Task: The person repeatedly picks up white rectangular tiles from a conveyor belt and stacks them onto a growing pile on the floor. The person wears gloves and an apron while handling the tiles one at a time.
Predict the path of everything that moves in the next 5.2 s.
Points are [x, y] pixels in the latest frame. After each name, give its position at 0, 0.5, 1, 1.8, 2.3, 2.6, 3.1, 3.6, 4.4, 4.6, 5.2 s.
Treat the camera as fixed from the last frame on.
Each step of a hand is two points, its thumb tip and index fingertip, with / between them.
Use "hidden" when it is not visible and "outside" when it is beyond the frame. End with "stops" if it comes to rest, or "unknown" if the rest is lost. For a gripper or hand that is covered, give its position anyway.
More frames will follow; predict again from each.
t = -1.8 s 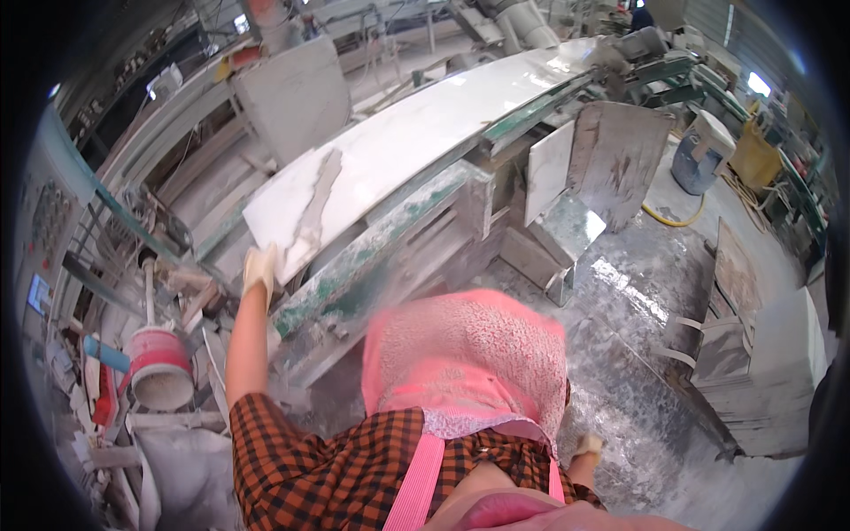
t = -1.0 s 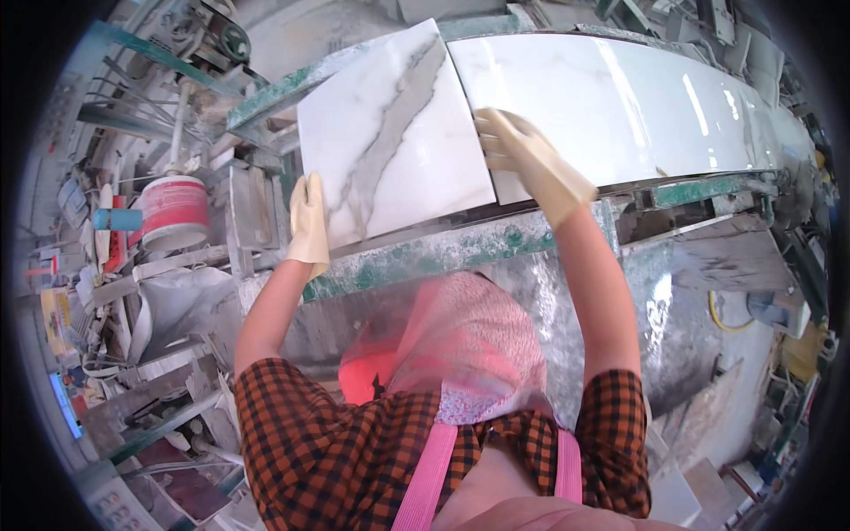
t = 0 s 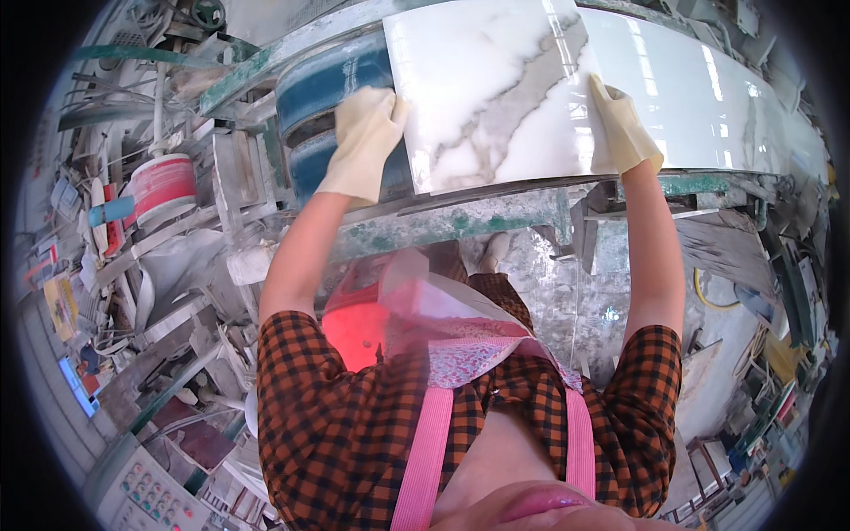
white marble tile with a broad grey vein: [494, 96] [489, 97] [437, 111] [399, 117] [439, 51] [733, 187] [614, 455] [624, 459] [670, 442] [668, 445] [634, 457]
white marble tile with faint markings: hidden hidden hidden hidden hidden hidden [621, 459] [623, 464] [668, 449] [666, 451] [634, 460]
left hand: [403, 96]/[386, 107] [411, 83]/[416, 88] [347, 99]/[354, 97] [308, 123]/[312, 121] [279, 75]/[277, 68] [581, 90]/[581, 56] [655, 432]/[653, 433] [660, 461]/[658, 461] [678, 460]/[674, 462] [674, 462]/[671, 463] [647, 450]/[644, 447]
right hand: [589, 76]/[588, 90] [583, 78]/[588, 96] [537, 84]/[550, 109] [464, 72]/[487, 90] [569, 11]/[545, 28] [758, 249]/[751, 212] [594, 472]/[596, 466] [555, 480]/[570, 476] [636, 430]/[644, 430] [635, 432]/[641, 433] [609, 472]/[607, 474]

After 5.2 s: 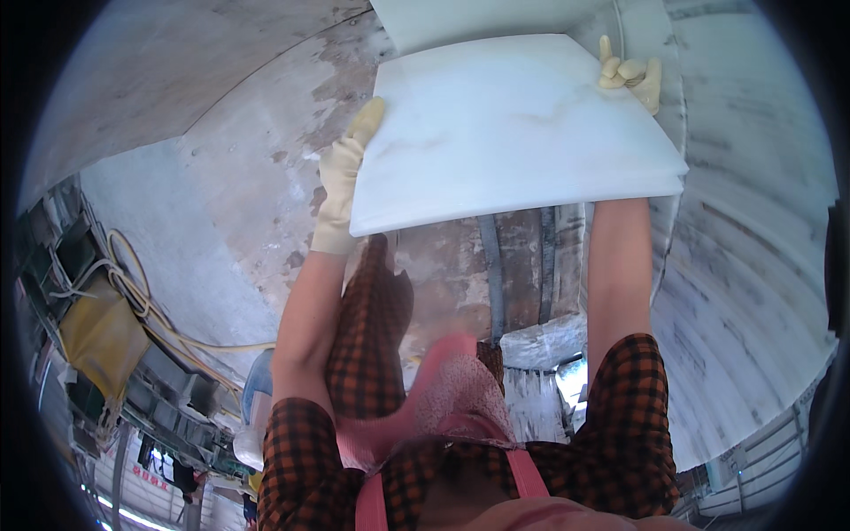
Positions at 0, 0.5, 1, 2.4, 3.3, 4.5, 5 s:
white marble tile with a broad grey vein: [511, 146] [510, 115] [510, 52] [498, 22] stops
white marble tile with faint markings: [511, 133] [510, 102] [509, 42] hidden hidden hidden hidden
left hand: [386, 133]/[387, 111] [407, 115]/[397, 88] [395, 69]/[383, 51] [335, 86]/[317, 73] [309, 179]/[269, 127] [315, 345]/[306, 340] [376, 419]/[370, 415]
right hand: [612, 64]/[632, 77] [618, 38]/[609, 34] [644, 42]/[620, 36] [565, 273]/[547, 269] [758, 458]/[787, 435] [767, 412]/[797, 392] [720, 480]/[742, 479]

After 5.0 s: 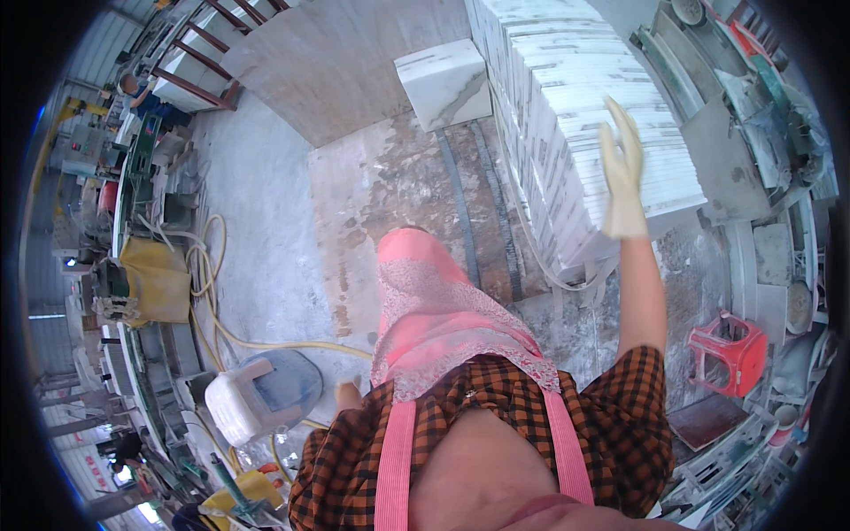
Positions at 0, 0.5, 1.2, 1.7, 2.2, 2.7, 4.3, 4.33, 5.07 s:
plain white tile with a chipped corner: hidden hidden hidden outside outside outside [692, 507] [693, 508] [675, 524]
left hand: [359, 380]/[355, 384] [381, 272]/[377, 270] [458, 273]/[450, 261] [596, 300]/[586, 290] [714, 336]/[707, 329] [731, 464]/[729, 457] [707, 507]/[704, 502] [709, 507]/[705, 503] [700, 522]/[692, 519]
right hand: [604, 126]/[608, 100] [576, 399]/[581, 402] [581, 436]/[581, 437] [621, 463]/[622, 459] [554, 471]/[548, 469] [592, 380]/[589, 370] [684, 515]/[693, 505] [689, 512]/[697, 500] [679, 527]/[671, 529]

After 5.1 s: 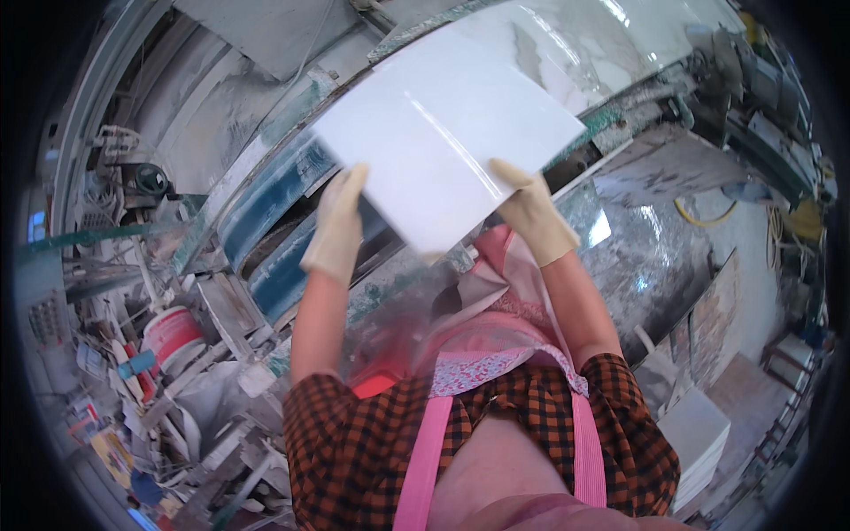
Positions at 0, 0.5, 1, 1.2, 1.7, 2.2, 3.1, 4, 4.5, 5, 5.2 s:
plain white tile with a chipped corner: [445, 143] [486, 97] [481, 92] [478, 92] [469, 91] [415, 147] [380, 173] [642, 144] [678, 381] [712, 381] [715, 367]
white marble tile with a grey corner vein: [551, 60] hidden hidden hidden hidden hidden hidden hidden [714, 396] [736, 384] [738, 373]
left hand: [358, 167]/[371, 162] [420, 115]/[407, 125] [414, 99]/[415, 112] [411, 106]/[420, 114] [416, 89]/[421, 92] [339, 162]/[359, 156] [302, 200]/[315, 209] [587, 147]/[557, 113] [712, 332]/[713, 337] [731, 358]/[730, 362] [734, 358]/[732, 361]
right hand: [497, 161]/[490, 142] [535, 116]/[533, 104] [533, 123]/[519, 134] [533, 114]/[528, 158] [522, 127]/[511, 140] [457, 182]/[449, 186] [455, 100]/[456, 109] [712, 195]/[682, 194] [675, 415]/[678, 404] [645, 435]/[647, 427] [644, 404]/[653, 400]

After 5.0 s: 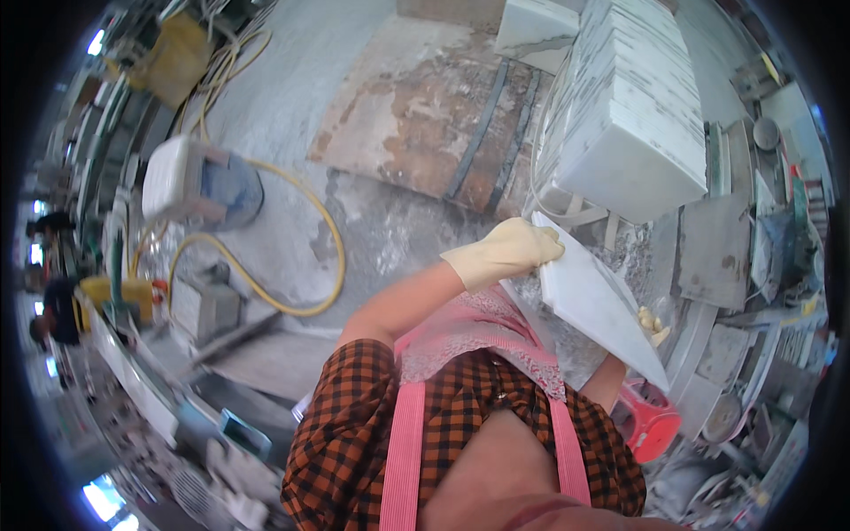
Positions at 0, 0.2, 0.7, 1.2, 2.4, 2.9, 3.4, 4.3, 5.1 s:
plain white tile with a chipped corner: [594, 303] [563, 285] [497, 164] [496, 74] [527, 52] [530, 42] [512, 60] [534, 29] [534, 29]
white marble tile with a grey corner vein: [600, 297] [570, 279] [506, 155] [501, 65] [529, 45] [534, 33] [518, 49] hidden hidden
left hand: [538, 253]/[545, 252] [521, 212]/[529, 213] [471, 87]/[480, 88] [467, 32]/[469, 34] [490, 42]/[488, 41] [491, 28]/[491, 32] [482, 50]/[484, 48] [513, 19]/[515, 1] [473, 22]/[470, 17]
right hand: [662, 324]/[652, 315] [627, 336]/[620, 322] [565, 221]/[551, 213] [552, 89]/[560, 94] [573, 43]/[575, 51] [564, 41]/[569, 53] [548, 64]/[543, 71] [560, 31]/[566, 24] [553, 72]/[557, 72]

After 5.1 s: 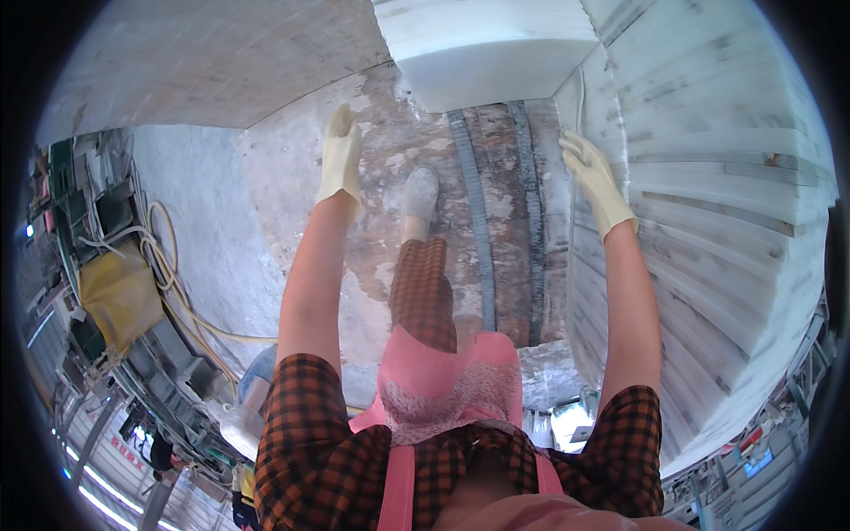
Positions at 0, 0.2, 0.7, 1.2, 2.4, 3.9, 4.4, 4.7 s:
left hand: [358, 123]/[344, 103] [391, 117]/[381, 98] [433, 98]/[425, 81] [353, 245]/[349, 233] [372, 360]/[370, 349] [678, 410]/[677, 398] [710, 424]/[707, 417] [662, 489]/[658, 486]
right hand: [564, 144]/[566, 123] [561, 123]/[568, 107] [542, 80]/[554, 61] [526, 237]/[524, 226] [546, 425]/[549, 421] [565, 458]/[562, 452] [561, 467]/[557, 460] [559, 448]/[554, 447]

